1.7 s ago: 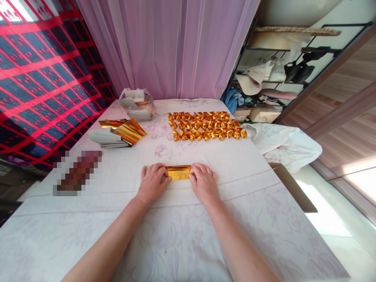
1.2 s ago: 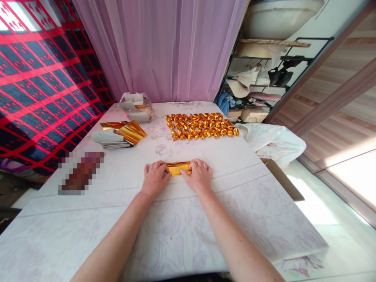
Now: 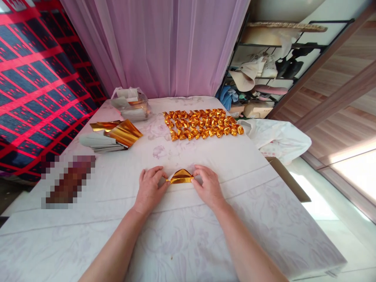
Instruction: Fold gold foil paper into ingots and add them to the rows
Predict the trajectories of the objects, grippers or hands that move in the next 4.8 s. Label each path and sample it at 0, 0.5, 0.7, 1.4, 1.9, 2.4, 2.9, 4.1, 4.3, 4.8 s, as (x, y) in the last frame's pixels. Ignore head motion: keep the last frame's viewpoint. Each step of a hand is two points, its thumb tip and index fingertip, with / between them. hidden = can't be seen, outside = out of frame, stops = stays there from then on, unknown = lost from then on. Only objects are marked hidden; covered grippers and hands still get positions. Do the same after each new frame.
gold foil paper sheet with white back: (180, 177) (181, 176) (181, 176) (177, 170) (174, 185) (177, 182) (182, 172) (186, 179) stops
left hand: (166, 181)/(167, 179) (167, 181)/(167, 181) (166, 182)/(166, 183) (163, 176)/(159, 178) (164, 174)/(161, 174) (169, 171)/(166, 172) (178, 159)/(177, 159) (183, 163)/(184, 148) stops
right hand: (195, 179)/(193, 176) (194, 179)/(192, 174) (194, 179)/(193, 171) (195, 179)/(195, 165) (201, 174)/(197, 166) (197, 165)/(193, 158) (189, 148)/(187, 145) (185, 161)/(185, 161) stops

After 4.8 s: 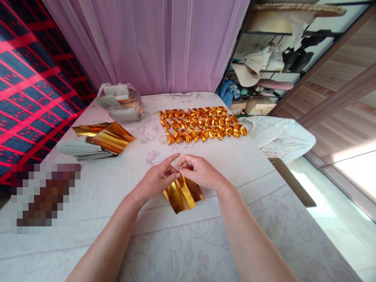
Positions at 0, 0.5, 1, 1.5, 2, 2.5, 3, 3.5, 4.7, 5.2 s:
gold foil paper sheet with white back: (183, 193) (178, 171) (179, 170) (179, 169) (178, 169) (178, 168) (171, 159) (175, 149) (174, 163) (176, 183)
left hand: (179, 174)/(181, 155) (173, 158)/(168, 153) (172, 159)/(166, 161) (172, 159)/(163, 157) (170, 159)/(165, 161) (170, 161)/(168, 160) (162, 155)/(155, 153) (167, 157)/(166, 156) (164, 156)/(159, 150) (166, 177)/(157, 162)
right hand: (180, 171)/(180, 171) (183, 167)/(180, 152) (189, 169)/(183, 154) (185, 168)/(181, 155) (185, 168)/(180, 154) (187, 164)/(181, 153) (190, 159)/(189, 160) (174, 163)/(167, 154) (186, 159)/(189, 165) (189, 172)/(184, 171)

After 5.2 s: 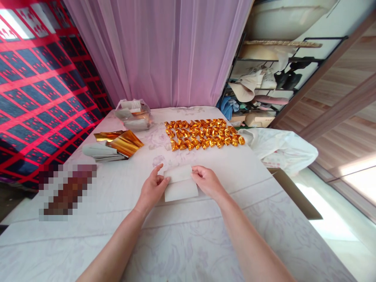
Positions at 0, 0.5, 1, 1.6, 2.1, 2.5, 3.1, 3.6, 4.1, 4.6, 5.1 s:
gold foil paper sheet with white back: (180, 184) (180, 187) (179, 190) (179, 182) (181, 183) (180, 183) (176, 185) (180, 194) (184, 195) (176, 189) (175, 188)
left hand: (171, 177)/(163, 165) (172, 179)/(166, 169) (171, 180)/(167, 183) (167, 185)/(170, 181) (172, 183)/(168, 190) (171, 181)/(169, 185) (166, 175)/(166, 179) (182, 177)/(184, 180) (182, 181)/(181, 183) (176, 208)/(176, 198) (172, 207)/(170, 203)
right hand: (191, 175)/(187, 174) (194, 179)/(190, 177) (193, 181)/(191, 181) (193, 181)/(191, 183) (195, 180)/(195, 185) (192, 184)/(192, 189) (193, 192)/(188, 182) (203, 187)/(189, 182) (200, 187)/(191, 188) (192, 196)/(188, 199) (190, 196)/(186, 197)

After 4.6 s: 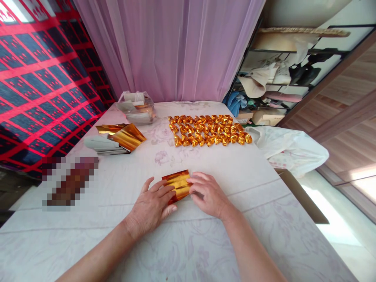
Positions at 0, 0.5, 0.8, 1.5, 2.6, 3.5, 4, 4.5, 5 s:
left hand: (176, 205)/(177, 194) (173, 204)/(170, 199) (168, 195)/(167, 198) (185, 217)/(186, 200) (186, 221)/(186, 198) (184, 220)/(186, 197) stops
right hand: (194, 193)/(189, 196) (192, 193)/(188, 195) (192, 189)/(189, 189) (191, 185)/(191, 188) stops

